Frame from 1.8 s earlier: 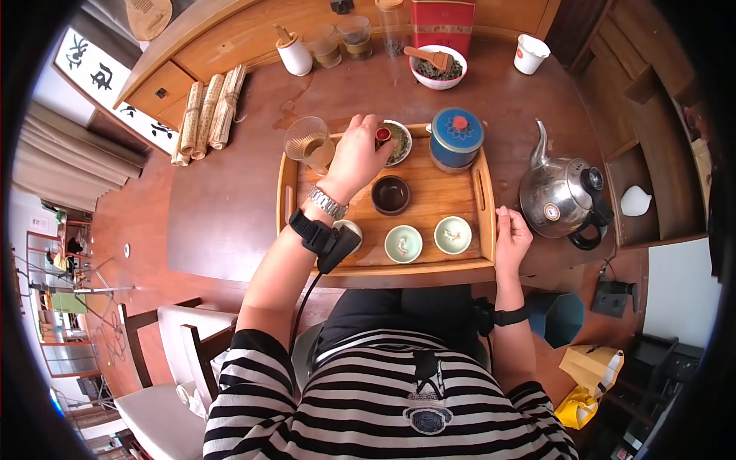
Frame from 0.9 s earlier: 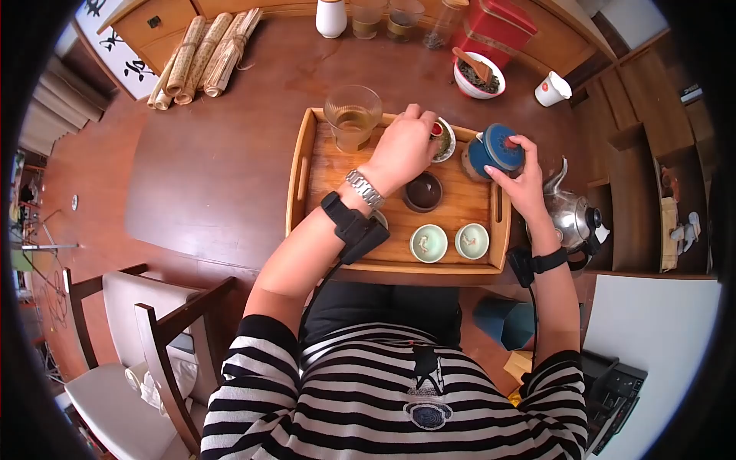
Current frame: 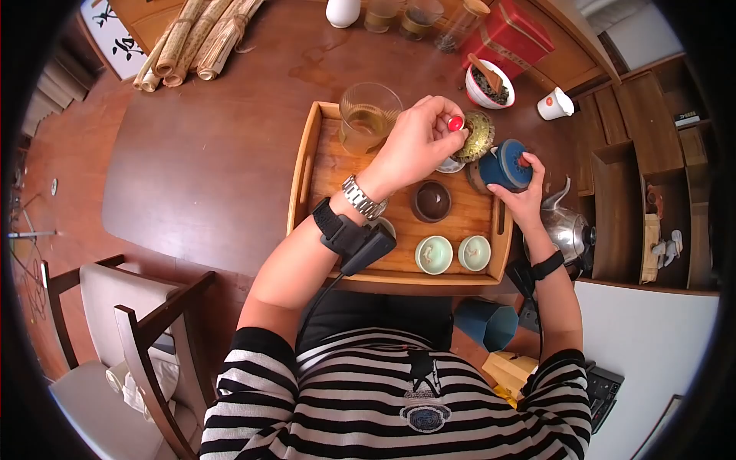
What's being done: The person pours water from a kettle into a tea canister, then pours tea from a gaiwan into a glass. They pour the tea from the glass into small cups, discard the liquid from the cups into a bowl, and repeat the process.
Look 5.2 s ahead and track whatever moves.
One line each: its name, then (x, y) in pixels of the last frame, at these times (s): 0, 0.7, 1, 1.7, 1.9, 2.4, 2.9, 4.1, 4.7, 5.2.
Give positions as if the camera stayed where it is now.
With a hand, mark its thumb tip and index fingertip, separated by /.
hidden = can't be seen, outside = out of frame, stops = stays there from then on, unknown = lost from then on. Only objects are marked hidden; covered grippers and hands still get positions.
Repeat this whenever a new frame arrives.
green-gold gaiwan lid with red knob: (473, 135) (464, 119) (466, 121) (462, 117) (459, 113) (451, 109) (454, 110) (448, 104) (449, 111) (454, 115)
blue lidded ceramic teapot: (501, 168) (501, 165) (497, 162) (482, 149) (479, 147) (472, 141) (468, 141) (493, 142) (495, 141) (473, 141)
left hand: (461, 135)/(456, 120) (455, 114)/(452, 102) (456, 118)/(452, 106) (451, 115)/(439, 102) (445, 111)/(435, 98) (438, 105)/(432, 94) (439, 105)/(431, 95) (432, 100)/(427, 90) (434, 108)/(434, 94) (441, 112)/(434, 99)
right hand: (489, 186)/(523, 153) (490, 181)/(520, 150) (487, 182)/(503, 143) (482, 174)/(474, 131) (485, 174)/(468, 131) (485, 169)/(456, 127) (485, 163)/(452, 129) (489, 166)/(486, 117) (497, 167)/(495, 123) (484, 167)/(461, 128)

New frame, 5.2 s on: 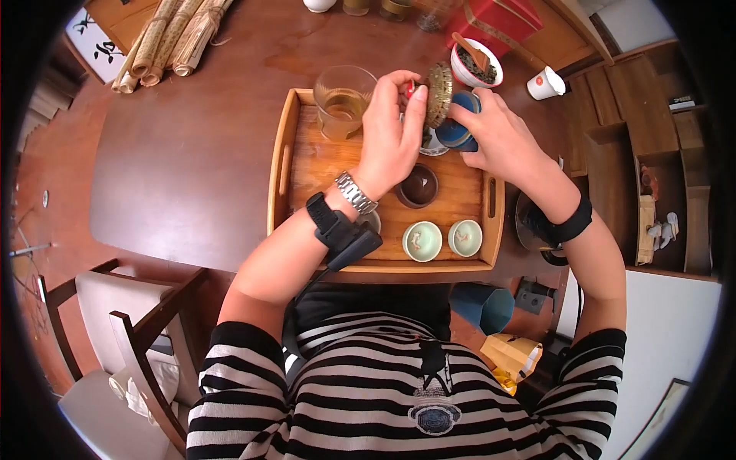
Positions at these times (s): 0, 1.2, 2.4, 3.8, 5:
right hand: (471, 148)/(444, 108) (473, 132)/(433, 108) (481, 135)/(431, 96) (476, 130)/(427, 90) (474, 137)/(431, 98)

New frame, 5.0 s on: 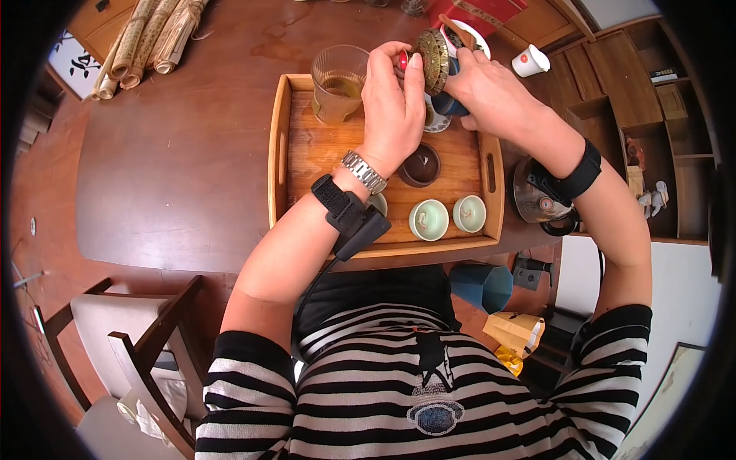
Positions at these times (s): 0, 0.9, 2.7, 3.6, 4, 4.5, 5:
right hand: (473, 112)/(429, 75) (475, 109)/(433, 76) (476, 107)/(432, 72) (473, 104)/(444, 74) stops

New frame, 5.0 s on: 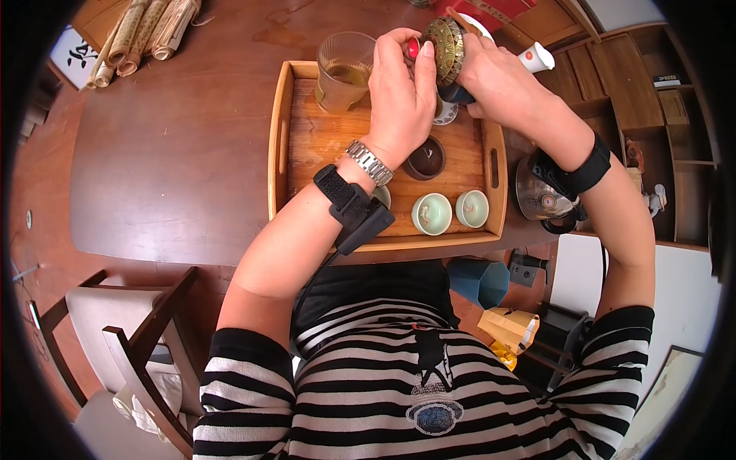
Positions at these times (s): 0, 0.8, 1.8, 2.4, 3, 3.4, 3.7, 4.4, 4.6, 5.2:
green-gold gaiwan lid with red knob: (444, 51) (444, 52) hidden (446, 52) (446, 57) (448, 60) (454, 62) (446, 99) stops
blue lidded ceramic teapot: (458, 87) (457, 87) (460, 85) (470, 71) (504, 98) (497, 108) (495, 108) (509, 112) stops
right hand: (480, 91)/(451, 64) (480, 94)/(451, 64) (480, 93)/(461, 47) (481, 93)/(452, 48) (491, 110)/(516, 75) (483, 121)/(515, 87) (479, 123)/(512, 87) (493, 110)/(514, 80) (469, 110)/(477, 87) (437, 91)/(445, 73)

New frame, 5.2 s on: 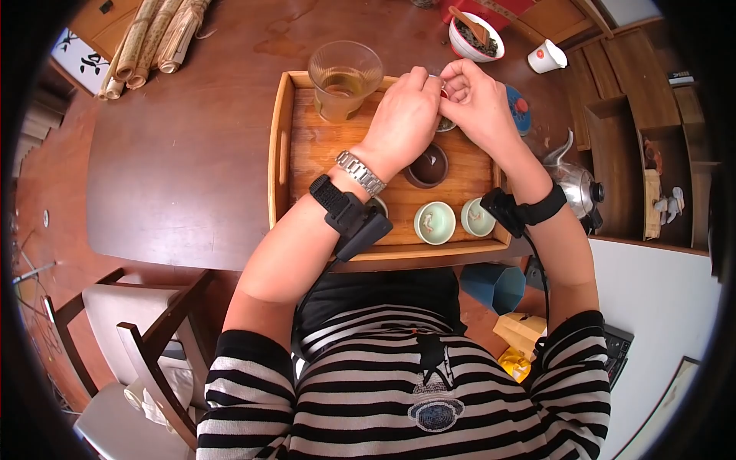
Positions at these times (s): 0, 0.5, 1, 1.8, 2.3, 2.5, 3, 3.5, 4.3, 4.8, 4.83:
green-gold gaiwan lid with red knob: (444, 106) (434, 100) (432, 102) (433, 105) (436, 102) (434, 102) (434, 103) (450, 77) (451, 69) stops
white patterned gaiwan bowl: (445, 122) (445, 122) (445, 122) (426, 111) (424, 113) (424, 112) (423, 107) (435, 84) (439, 80) (431, 83) (430, 83)
ribbed glass tea pitcher: (344, 80) (344, 80) (344, 80) (344, 80) (344, 80) (344, 80) (344, 80) (338, 83) (383, 92) stops
left hand: (431, 107)/(440, 85) (361, 39)/(359, 26) (363, 41)/(359, 26) (502, 200)/(502, 189) (415, 264)/(415, 255) (316, 91)/(310, 90) (286, 36)/(305, 51) (366, 102)/(323, 53) (404, 117)/(366, 66) (410, 122)/(369, 65) (410, 122)/(369, 65)
right hand: (435, 96)/(444, 77) (445, 94)/(450, 84) (440, 95)/(446, 85) (426, 133)/(437, 86) (424, 128)/(440, 80) (422, 126)/(438, 81) (417, 128)/(433, 88) (429, 101)/(448, 58) (441, 99)/(447, 40) (446, 99)/(439, 42) (446, 98)/(438, 41)

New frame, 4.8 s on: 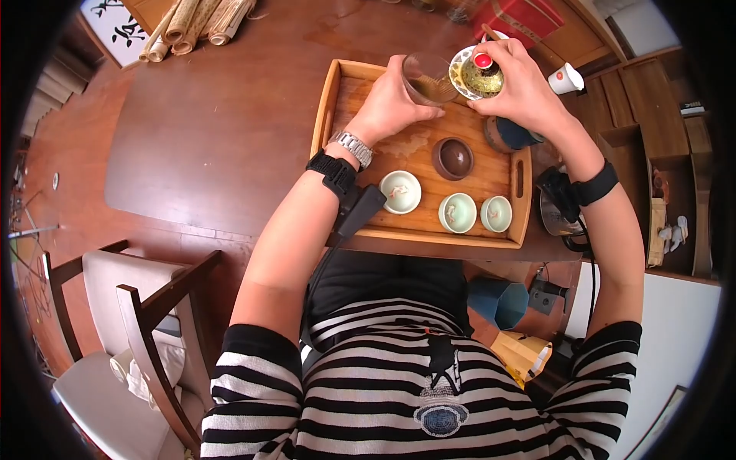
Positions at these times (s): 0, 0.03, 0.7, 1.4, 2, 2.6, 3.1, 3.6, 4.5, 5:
green-gold gaiwan lid with red knob: (482, 74) (481, 73) (473, 70) (468, 70) (466, 72) (461, 73) (459, 73) (462, 73) (451, 73) (455, 74)
white patterned gaiwan bowl: (475, 75) (474, 75) (467, 72) (462, 71) (462, 71) (457, 71) stops
left hand: (445, 115)/(413, 63) (446, 115)/(413, 63) (441, 115)/(411, 64) (443, 115)/(413, 63) (442, 115)/(412, 63) (443, 116)/(413, 63) (447, 114)/(411, 56) (449, 65)/(434, 38) (450, 67)/(434, 47) (451, 66)/(436, 48)
right hand: (479, 98)/(477, 49) (479, 98)/(476, 48) (478, 92)/(463, 43) (480, 94)/(455, 45) (484, 95)/(454, 45) (483, 93)/(448, 46) (478, 91)/(446, 46) (471, 90)/(453, 46) (466, 92)/(433, 46) (475, 86)/(444, 43)

